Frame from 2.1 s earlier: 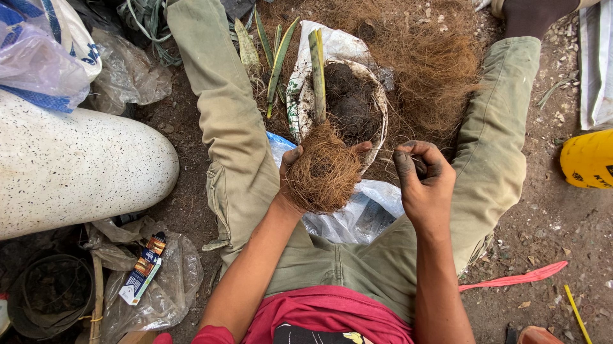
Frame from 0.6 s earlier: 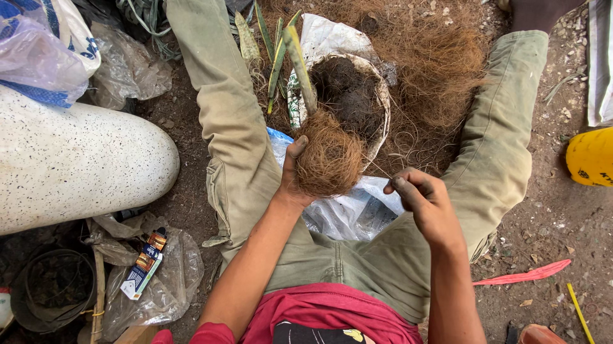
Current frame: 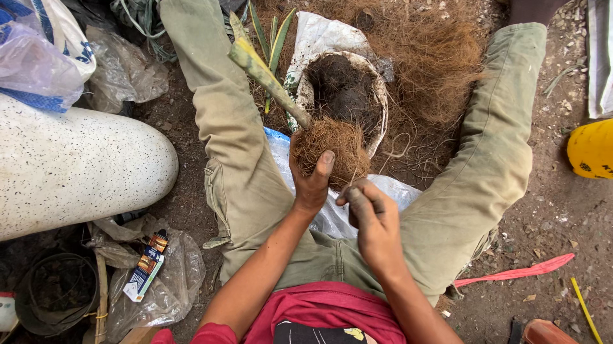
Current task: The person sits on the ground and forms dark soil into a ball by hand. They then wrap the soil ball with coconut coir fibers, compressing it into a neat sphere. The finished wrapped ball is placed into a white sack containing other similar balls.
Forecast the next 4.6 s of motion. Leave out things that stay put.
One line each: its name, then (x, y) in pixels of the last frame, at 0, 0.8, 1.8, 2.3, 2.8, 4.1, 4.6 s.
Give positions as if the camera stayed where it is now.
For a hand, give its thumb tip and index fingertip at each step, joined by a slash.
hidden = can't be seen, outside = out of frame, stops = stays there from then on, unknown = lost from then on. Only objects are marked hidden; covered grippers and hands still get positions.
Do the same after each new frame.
coir-wrapped ball with snake plant leaf: (330, 153) (368, 169) (353, 154) (366, 184) (353, 174) (341, 158) (340, 179)
thin pale twine: (351, 182) hidden (338, 189) (404, 155) (407, 162) hidden (402, 151)
left hand: (327, 154)/(308, 131) (341, 154)/(354, 140) (337, 147)/(337, 132) (355, 181)/(351, 147) (356, 172)/(342, 142) (325, 156)/(322, 132) (315, 165)/(334, 138)
right hand: (352, 192)/(342, 202) (359, 195)/(351, 185) (336, 206)/(332, 207) (418, 157)/(417, 152) (431, 161)/(427, 166) (465, 142)/(484, 113) (417, 147)/(416, 146)

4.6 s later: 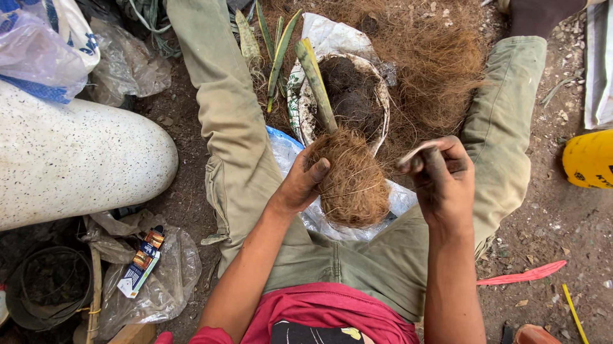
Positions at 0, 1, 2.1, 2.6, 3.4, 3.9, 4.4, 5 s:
coir-wrapped ball with snake plant leaf: (349, 180) (347, 173) (351, 144) (344, 139) (351, 141) (362, 147) stops
thin pale twine: (412, 155) (355, 180) (364, 159) (358, 158) (353, 159) (365, 167) stops
left hand: (325, 164)/(343, 139) (353, 148)/(335, 128) (325, 150)/(341, 127) (331, 152)/(325, 114) (350, 162)/(326, 118) (356, 170)/(338, 122) (358, 166)/(336, 125) (359, 168)/(336, 127)
right hand: (427, 152)/(427, 151) (367, 183)/(370, 172) (442, 164)/(441, 164) (393, 168)/(402, 168) (368, 163)/(368, 155) (375, 173)/(380, 165) (376, 170)/(379, 162) (376, 172)/(382, 166)

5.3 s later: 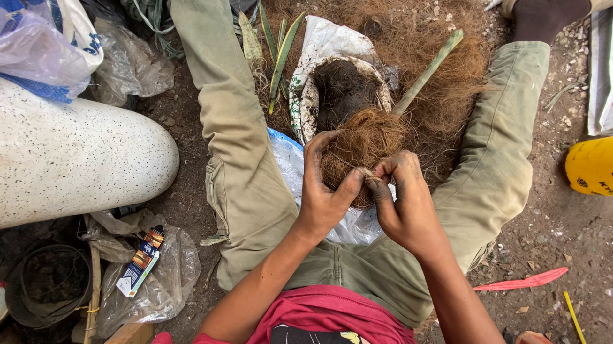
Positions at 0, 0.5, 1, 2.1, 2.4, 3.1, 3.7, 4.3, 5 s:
coir-wrapped ball with snake plant leaf: (363, 151) (370, 151) (367, 151) (372, 153) (385, 152) (363, 135) (394, 0) outside (357, 0)
thin pale twine: (367, 172) (370, 172) (373, 169) (368, 169) (375, 171) (363, 150) (393, 5) outside outside
left hand: (360, 171)/(337, 132) (364, 170)/(342, 133) (365, 170)/(341, 133) (365, 176)/(346, 128) (378, 186)/(368, 134) (345, 147)/(337, 112) (332, 121)/(319, 100) (322, 110)/(315, 95) (269, 98)/(265, 88)
right hand: (375, 180)/(381, 173) (381, 176)/(387, 167) (380, 175)/(387, 171) (380, 177)/(388, 175) (384, 176)/(392, 171) (377, 150)/(376, 126) outside outside (259, 90)/(277, 85)

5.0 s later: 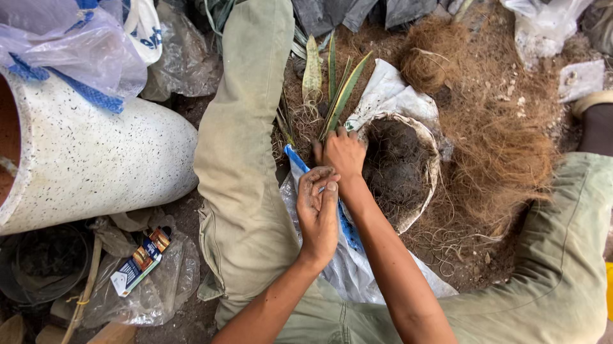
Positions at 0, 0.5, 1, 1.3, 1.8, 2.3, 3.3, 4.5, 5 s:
narrow snake plant leaf cutting: (342, 86) (338, 91) (337, 177) (342, 192) (334, 190) (333, 182) (400, 195) (374, 179) (364, 172)
left hand: (332, 188)/(329, 173) (339, 207)/(334, 190) (375, 240)/(381, 229) (377, 250)/(383, 238) (369, 240)/(373, 228) (365, 235)/(371, 225) (403, 262)/(401, 250) (381, 238)/(383, 228) (371, 229)/(381, 222)
right hand: (313, 146)/(332, 144) (338, 142)/(345, 146) (392, 266)/(396, 256) (416, 248)/(447, 234) (386, 259)/(415, 257) (380, 268)/(385, 242) (422, 266)/(418, 258) (471, 248)/(487, 225) (483, 274)/(533, 257)

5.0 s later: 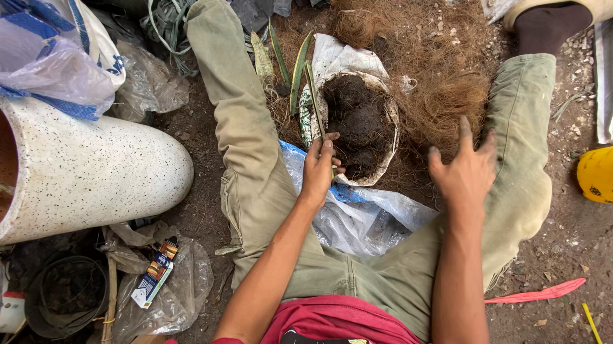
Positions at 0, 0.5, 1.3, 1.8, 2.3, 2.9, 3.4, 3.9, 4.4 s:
narrow snake plant leaf cutting: (315, 107) (298, 115) (301, 121) (301, 119) (333, 117) (349, 123) (363, 119) (338, 120) (355, 125)
left hand: (328, 142)/(337, 136) (319, 140)/(324, 131) (323, 140)/(328, 132) (322, 139)/(328, 132) (355, 153)/(343, 156) (362, 162)/(352, 153) (362, 161)/(362, 160) (344, 155)/(334, 150) (357, 162)/(350, 155)
right hand: (433, 150)/(464, 116) (346, 168)/(349, 156) (377, 158)/(378, 148) (353, 173)/(379, 151) (377, 165)/(377, 142) (375, 158)/(373, 154) (391, 157)/(385, 157) (427, 149)/(425, 146) (413, 150)/(413, 147)

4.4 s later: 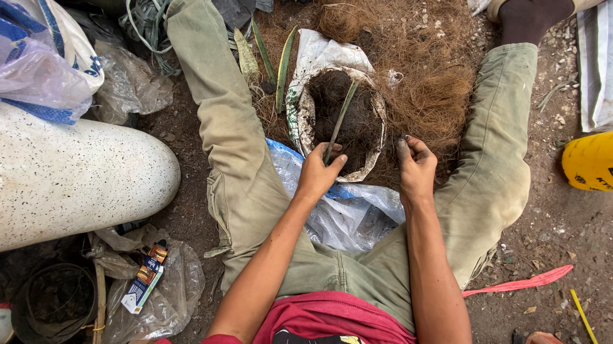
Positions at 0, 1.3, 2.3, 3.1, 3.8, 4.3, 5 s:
narrow snake plant leaf cutting: (341, 119) (314, 120) (376, 130) (404, 103) (307, 115) (274, 100) (328, 104)
left hand: (344, 156)/(338, 150) (340, 145)/(338, 144) (334, 140)/(341, 141) (329, 139)/(337, 142) (318, 134)/(326, 139) (302, 130)/(306, 151) (346, 153)/(346, 151)
right hand: (401, 142)/(400, 138) (350, 165)/(352, 152) (364, 158)/(366, 176) (383, 146)/(380, 159) (364, 151)/(359, 141) (339, 161)/(351, 158) (361, 155)/(357, 158)

